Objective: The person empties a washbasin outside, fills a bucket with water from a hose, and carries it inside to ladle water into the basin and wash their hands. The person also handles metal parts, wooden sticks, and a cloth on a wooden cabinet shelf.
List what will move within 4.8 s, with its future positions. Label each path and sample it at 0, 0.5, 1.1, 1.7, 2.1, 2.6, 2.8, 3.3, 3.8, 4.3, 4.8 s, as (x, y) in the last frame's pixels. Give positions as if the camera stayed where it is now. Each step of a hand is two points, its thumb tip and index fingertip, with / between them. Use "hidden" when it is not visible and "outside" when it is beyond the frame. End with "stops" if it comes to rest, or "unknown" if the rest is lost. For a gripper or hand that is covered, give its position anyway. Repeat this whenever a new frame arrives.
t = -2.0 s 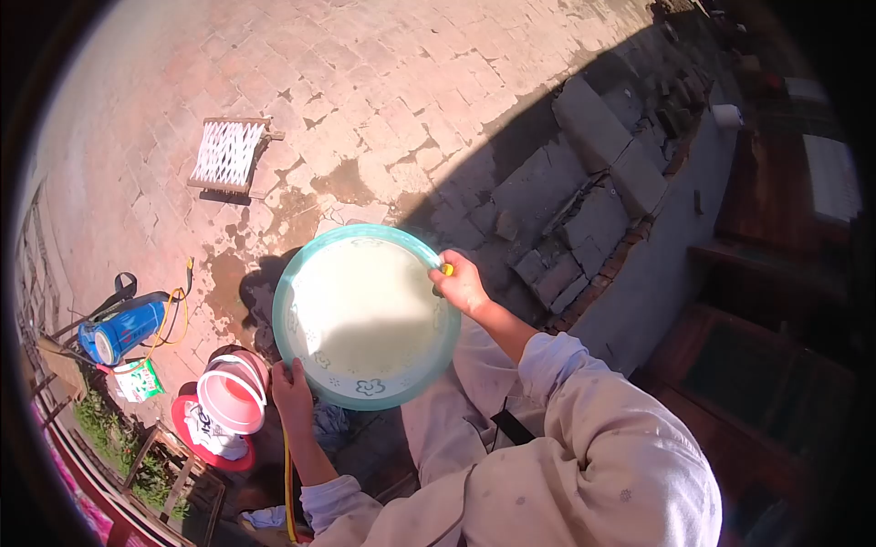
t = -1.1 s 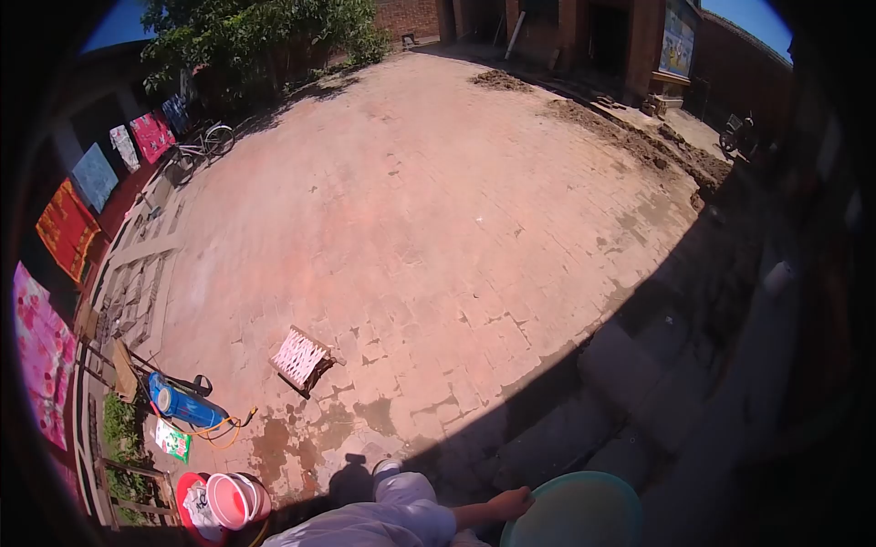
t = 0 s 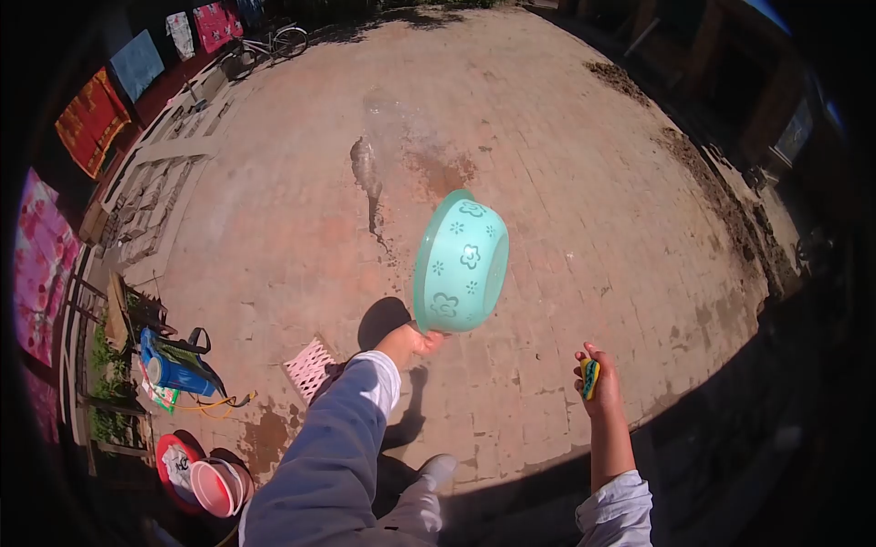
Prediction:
teal plastic washbasin with flower pattern: (460, 263) (520, 245) (682, 332) outside outside outside hidden hidden hidden hidden outside
yellow and green sponge: (589, 377) outside outside outside outside outside outside outside outside outside outside
left hand: (443, 321)/(444, 330) (532, 307)/(542, 315) (655, 399)/(656, 412) (661, 539)/(659, 537) outside unknown
right hand: (594, 356)/(587, 351) outside outside outside outside outside outside outside outside outside outside

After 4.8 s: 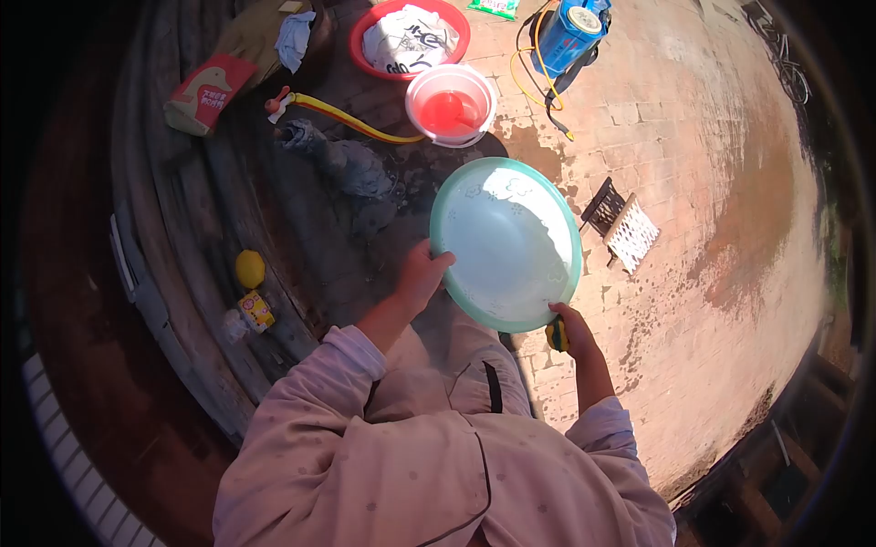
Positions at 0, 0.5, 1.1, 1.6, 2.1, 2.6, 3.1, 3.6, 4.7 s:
teal plastic washbasin with flower pattern: (505, 245) (578, 231) (586, 278) (581, 229) (590, 226) (572, 186) (552, 130) (502, 118) outside
yellow and green sponge: (557, 334) (592, 320) (568, 333) (561, 289) (566, 278) (560, 246) (559, 204) (559, 199) (328, 536)
yellow hose: (353, 123) (353, 123) (351, 131) (420, 99) (385, 123) (375, 111) (375, 111) (375, 111) hidden
left hand: (449, 261)/(450, 254) (445, 146)/(433, 141) (397, 137)/(394, 136) (440, 106)/(431, 102) (395, 125)/(392, 121) (371, 51)/(366, 50) (268, 74)/(268, 97) (331, 337)/(333, 346) (499, 542)/(500, 534)
right hand: (553, 305)/(544, 312) (599, 297)/(593, 300) (579, 320)/(569, 321) (574, 276)/(566, 277) (579, 267)/(569, 267) (574, 230)/(567, 231) (568, 183)/(560, 188) (554, 174)/(547, 178) (320, 540)/(324, 537)

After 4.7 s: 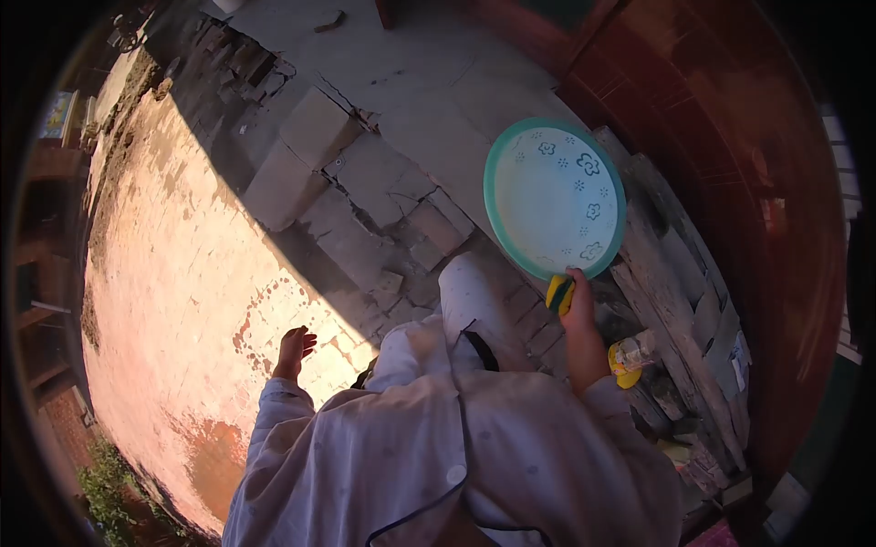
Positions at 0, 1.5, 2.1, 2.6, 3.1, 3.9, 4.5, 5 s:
teal plastic washbasin with flower pattern: (554, 200) outside outside outside outside outside hidden hidden
yellow and green sponge: (560, 293) outside outside outside outside hidden hidden hidden
right hand: (572, 270)/(564, 273) outside outside outside outside unknown

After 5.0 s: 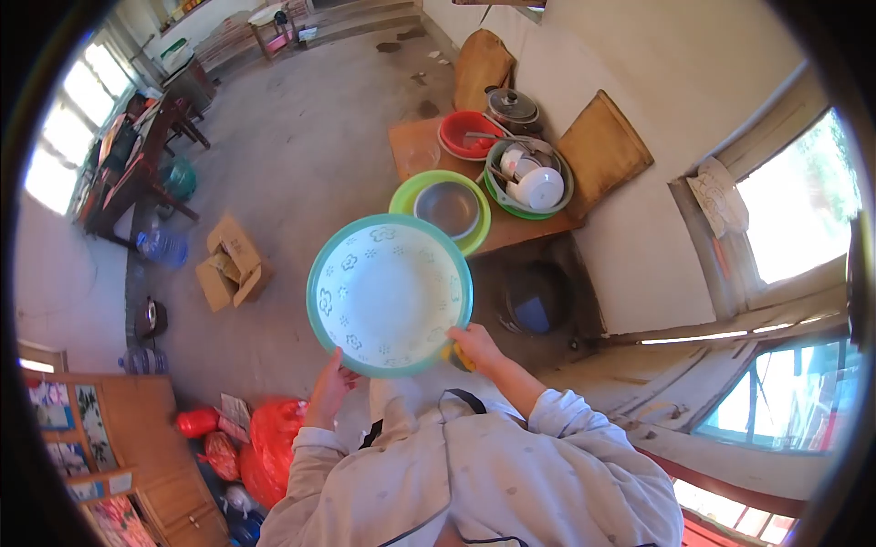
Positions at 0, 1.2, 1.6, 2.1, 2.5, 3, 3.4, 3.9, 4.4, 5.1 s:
teal plastic washbasin with flower pattern: (390, 295) (348, 119) (363, 123) (394, 141) (404, 137) (405, 132) (407, 133) (407, 133) (407, 133) hidden
yellow and green sponge: (460, 357) (393, 165) (404, 187) (391, 151) (403, 132) (424, 151) (415, 181) (438, 197) (438, 213) hidden
clear glass bowl: hidden (413, 137) (422, 159) (398, 129) (406, 129) (406, 129) (406, 129) (406, 129) hidden hidden
left hand: (339, 354)/(352, 355) (326, 130)/(325, 134) (336, 125)/(336, 128) (364, 138)/(365, 145) (374, 132)/(376, 136) (377, 122)/(379, 134) (355, 155)/(356, 163) (364, 176)/(363, 185) (390, 189)/(385, 194) (476, 406)/(472, 405)
right hand: (450, 332)/(448, 336) (399, 152)/(395, 154) (415, 175)/(412, 177) (400, 138)/(398, 143) (414, 118)/(410, 122) (437, 144)/(432, 142) (430, 174)/(424, 174) (446, 200)/(437, 205) (468, 345)/(465, 339) (339, 513)/(339, 510)

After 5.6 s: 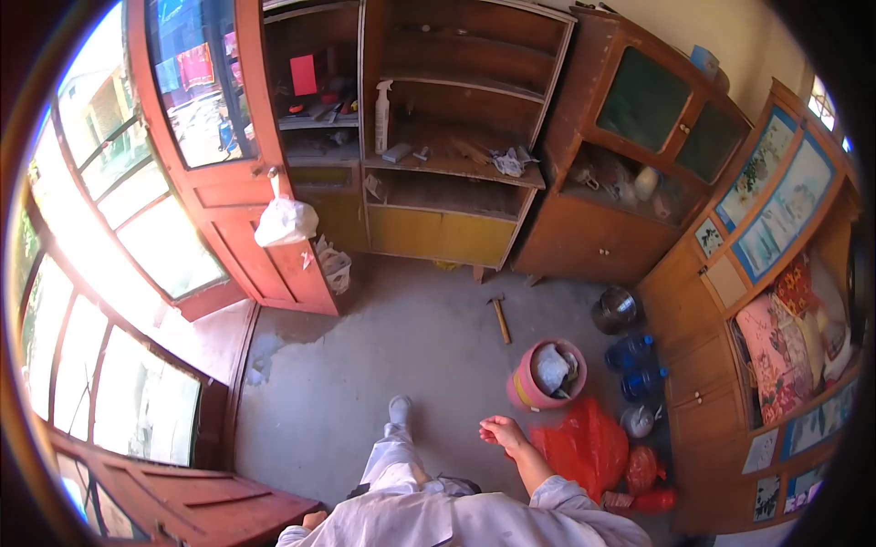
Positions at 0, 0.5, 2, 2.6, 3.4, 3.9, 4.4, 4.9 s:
flat grey rectangular block: (397, 152) (397, 152) (464, 206) hidden hidden hidden hidden hidden
T-shaped metal fitting: (422, 153) (422, 153) (422, 153) (422, 153) (423, 151) (409, 152) (437, 149) (458, 154)
grey work gloves: hidden hidden (404, 136) (404, 136) (404, 136) (404, 136) (404, 136) (419, 119)
left hand: (326, 512)/(326, 511) (361, 241)/(362, 246) (449, 166)/(457, 151) (480, 182)/(483, 178) (426, 141)/(423, 137) (413, 137)/(410, 138) (419, 127)/(414, 122) (412, 108)/(421, 110)
right hand: (484, 423)/(483, 425) (512, 295)/(512, 297) (482, 181)/(483, 189) (555, 286)/(554, 287) (448, 148)/(448, 149) (428, 148)/(429, 146) (438, 130)/(442, 133) (465, 135)/(463, 138)

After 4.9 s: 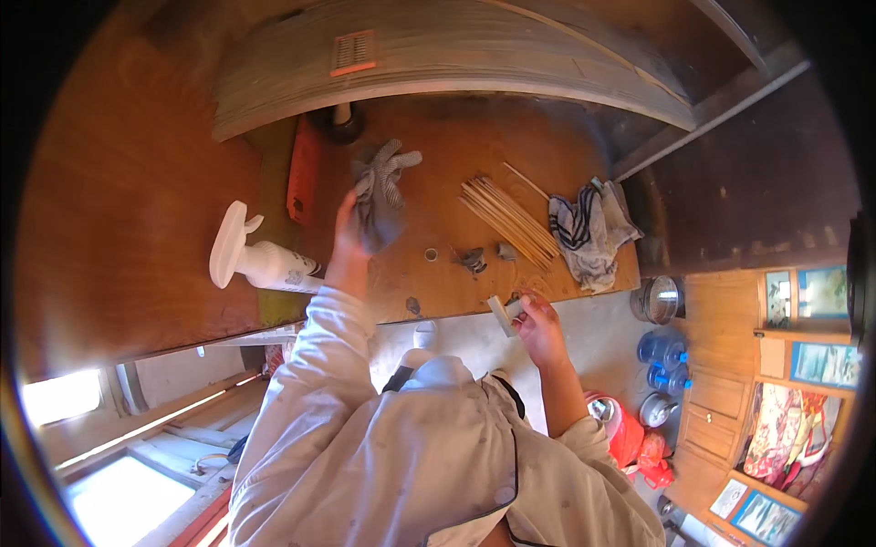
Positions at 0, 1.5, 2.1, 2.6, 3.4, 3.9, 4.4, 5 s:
T-shaped metal fitting: (505, 313) (675, 480) (622, 488) (618, 517) (672, 485) (670, 436) (594, 352) (528, 287)
grey work gloves: (379, 194) (639, 449) (616, 459) (612, 514) hidden hidden hidden hidden
left hand: (352, 187)/(377, 173) (666, 403)/(658, 417) (626, 467)/(624, 459) (622, 448)/(617, 446) (615, 472)/(611, 469) (584, 453)/(583, 447) (477, 421)/(476, 417) (505, 359)/(503, 354)
right hand: (529, 301)/(520, 292) (687, 479)/(673, 464) (629, 491)/(625, 481) (626, 518)/(620, 514) (670, 492)/(670, 488) (674, 439)/(661, 442) (603, 344)/(599, 354) (545, 250)/(552, 252)

